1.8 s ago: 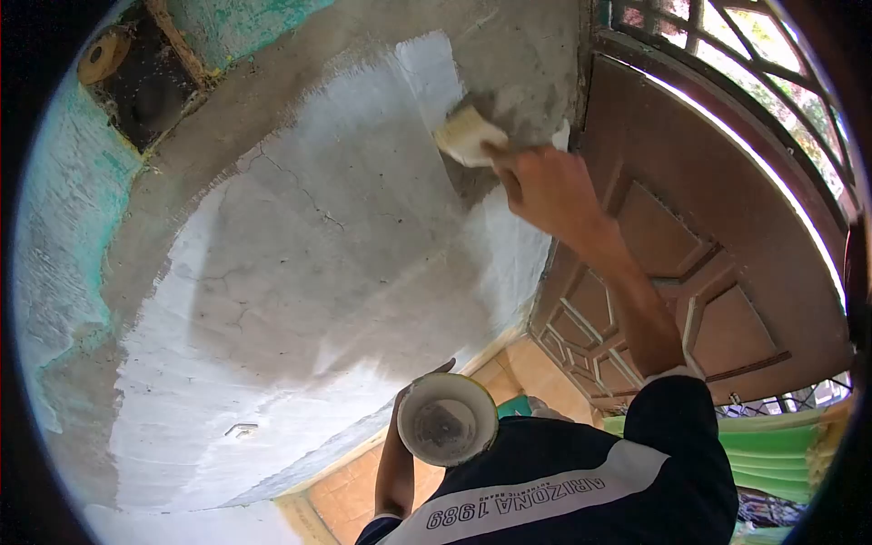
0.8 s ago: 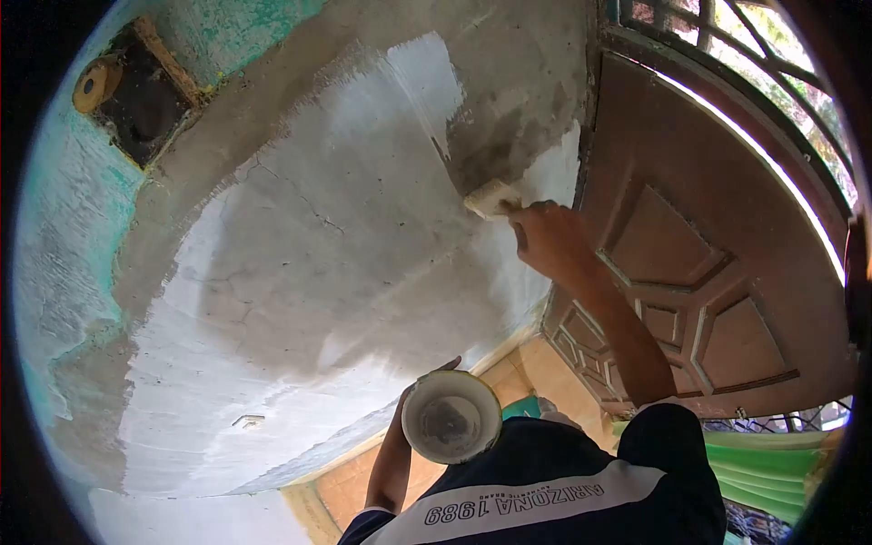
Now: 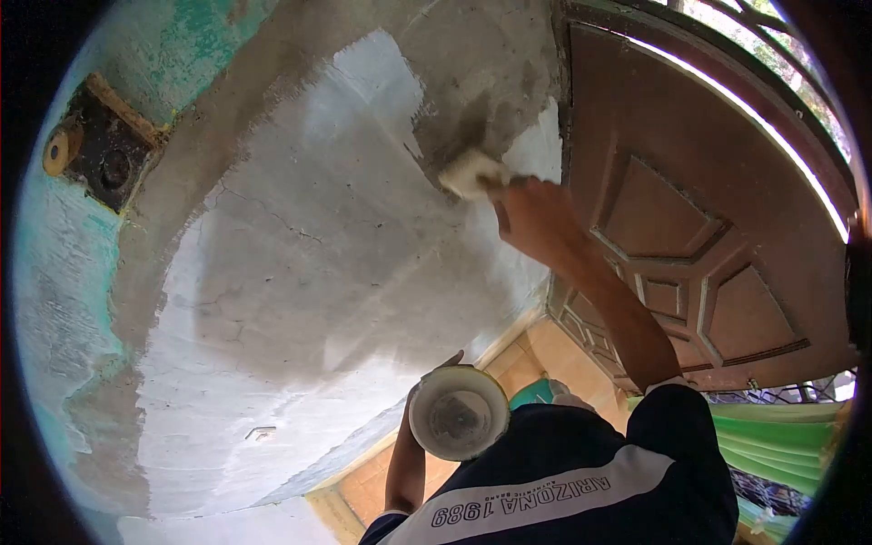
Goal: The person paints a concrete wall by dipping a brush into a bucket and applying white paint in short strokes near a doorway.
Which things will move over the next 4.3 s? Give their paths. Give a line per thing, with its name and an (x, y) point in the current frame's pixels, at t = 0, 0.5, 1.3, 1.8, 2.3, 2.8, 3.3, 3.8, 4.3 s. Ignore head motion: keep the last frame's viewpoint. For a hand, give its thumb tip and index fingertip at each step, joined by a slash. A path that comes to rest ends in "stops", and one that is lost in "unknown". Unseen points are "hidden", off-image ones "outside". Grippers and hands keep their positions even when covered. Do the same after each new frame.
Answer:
white paintbrush: (477, 174) (473, 189) (451, 106) (460, 136) (474, 185) (483, 179) (482, 189) (445, 151) (441, 122)
right hand: (504, 206)/(484, 186) (501, 217)/(480, 190) (497, 154)/(475, 135) (504, 178)/(480, 161) (506, 205)/(484, 191) (508, 189)/(488, 174) (510, 206)/(494, 185) (468, 168)/(461, 179) (461, 134)/(458, 153)

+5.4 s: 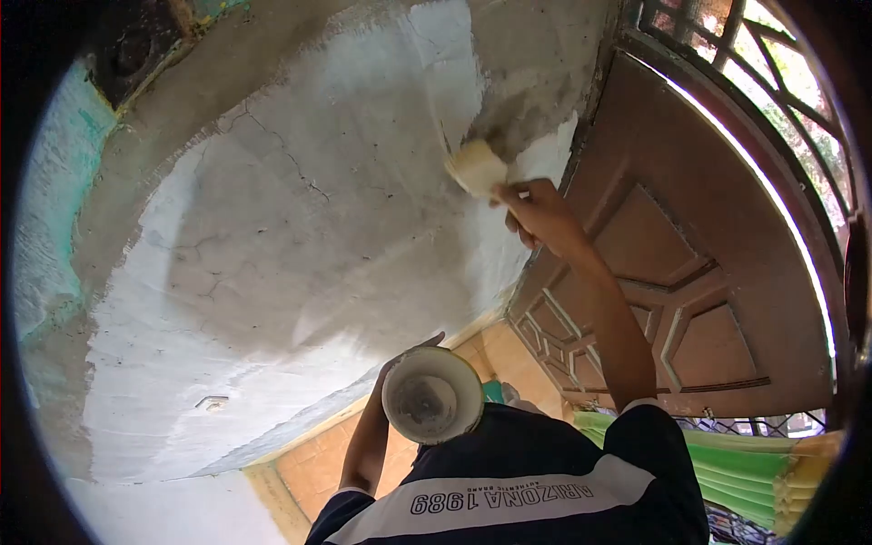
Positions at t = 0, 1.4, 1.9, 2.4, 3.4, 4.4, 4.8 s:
white paintbrush: (480, 172) (470, 133) (477, 124) (491, 203) (481, 141) (474, 130) (491, 183)
small white paint bucket: (432, 395) (407, 402) (422, 398) (429, 398) (441, 404) (437, 407) (430, 409)
left hand: (423, 352)/(436, 338) (403, 358)/(418, 344) (419, 352)/(431, 340) (422, 358)/(431, 339) (428, 361)/(436, 343) (427, 369)/(434, 352) (424, 368)/(432, 352)
right hand: (496, 184)/(494, 206) (487, 156)/(490, 170) (497, 140)/(503, 159) (498, 214)/(505, 232) (501, 154)/(502, 181) (495, 149)/(498, 180) (507, 201)/(516, 216)

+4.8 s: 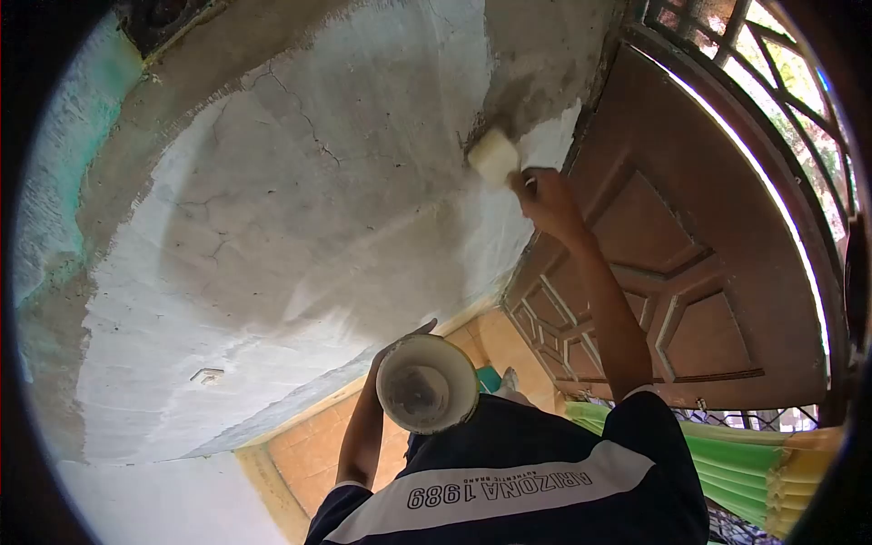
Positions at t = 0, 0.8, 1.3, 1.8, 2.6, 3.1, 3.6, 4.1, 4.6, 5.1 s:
white paintbrush: (496, 159) (480, 109) (481, 195) (473, 170) (474, 195) (486, 97) (486, 173) (486, 192) (488, 120) (490, 151)
small white paint bucket: (426, 384) (409, 389) (399, 388) (403, 382) (409, 376) (410, 376) (413, 375) stops
left hand: (422, 342)/(430, 326) (406, 344)/(415, 329) (396, 344)/(409, 329) (398, 339)/(411, 323) (406, 332)/(421, 318) (407, 331)/(423, 318) (410, 330)/(425, 316) stops
right hand: (511, 177)/(519, 192) (498, 141)/(510, 143) (493, 211)/(504, 211) (481, 198)/(491, 201) (482, 219)/(490, 220) (496, 147)/(499, 143) (498, 195)/(509, 197) (492, 216)/(500, 216) (499, 155)/(506, 158) (503, 178)/(514, 177)

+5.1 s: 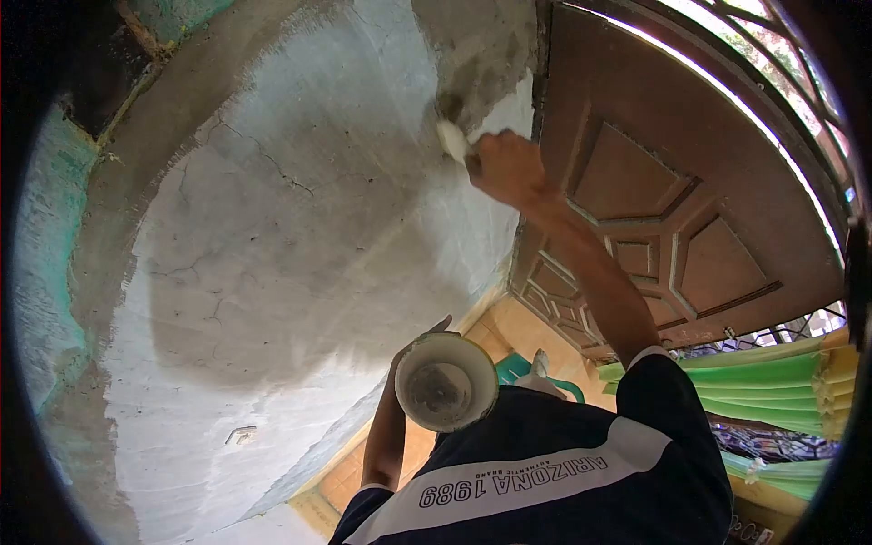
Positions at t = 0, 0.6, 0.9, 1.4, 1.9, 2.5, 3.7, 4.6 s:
white paintbrush: (455, 142) (465, 175) (451, 111) (473, 189) (443, 98) (450, 76) (474, 176) (467, 146)
left hand: (432, 339)/(443, 321) (438, 338)/(447, 322) (438, 337)/(447, 318) (432, 337)/(444, 321) (433, 337)/(443, 318) (436, 338)/(443, 317) (441, 331)/(449, 313) (450, 329)/(457, 312)
right hand: (475, 165)/(485, 161) (480, 198)/(488, 193) (476, 144)/(482, 141) (481, 198)/(491, 197) (464, 129)/(474, 132) (475, 121)/(481, 122) (491, 193)/(494, 187) (485, 164)/(495, 161)

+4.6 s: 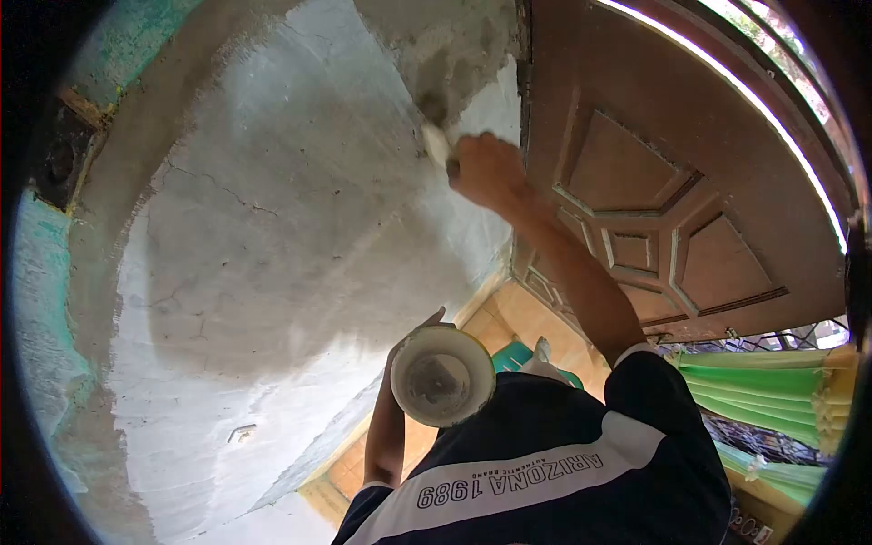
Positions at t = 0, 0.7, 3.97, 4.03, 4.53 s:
white paintbrush: (437, 147) (453, 191) (424, 117) (421, 133) (438, 164)
right hand: (457, 165)/(469, 160) (468, 198)/(478, 194) (441, 151)/(448, 148) (441, 163)/(448, 160) (457, 184)/(465, 180)

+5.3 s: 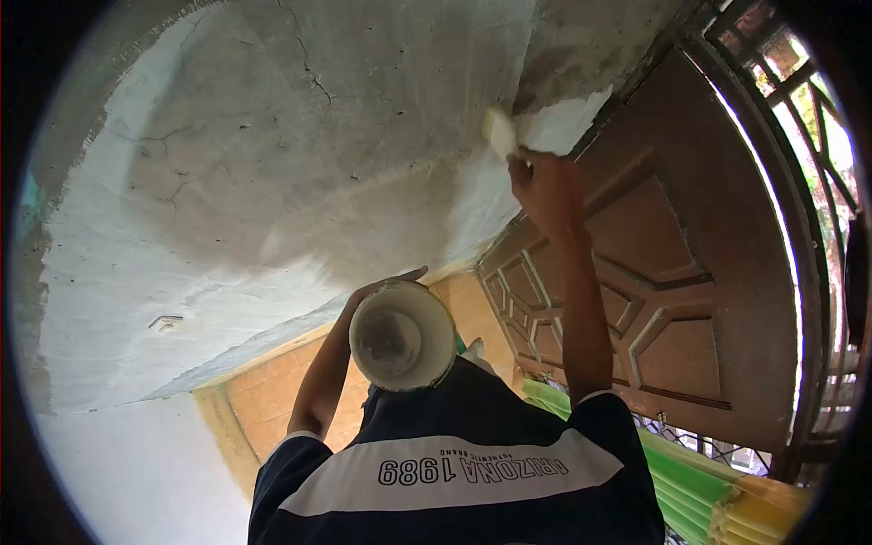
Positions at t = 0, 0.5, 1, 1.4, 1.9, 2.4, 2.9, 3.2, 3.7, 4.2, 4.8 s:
white paintbrush: (503, 136) (488, 157) (549, 49) (502, 165) (552, 61) (501, 172) (590, 28) outside (523, 28) (490, 142) (534, 80)
small white paint bucket: (402, 337) (389, 337) (377, 344) (364, 348) (366, 353) (382, 351) (375, 348) (361, 349) (347, 348) (354, 348) (372, 353)
left hand: (400, 290)/(414, 275) (390, 288)/(405, 273) (376, 297)/(389, 280) (365, 304)/(379, 284) (366, 307)/(383, 290) (380, 303)/(399, 287) (379, 296)/(394, 279) (366, 292)/(383, 276) (349, 302)/(368, 287) (359, 304)/(374, 287) (370, 303)/(389, 290)
right hand: (514, 164)/(521, 164) (493, 184)/(502, 189) (545, 96)/(554, 83) (508, 180)/(518, 184) (547, 108)/(552, 100) (513, 192)/(517, 197) (609, 90)/(622, 46) (599, 2)/outside (547, 86)/(536, 44) (501, 186)/(497, 153) (546, 140)/(544, 106)

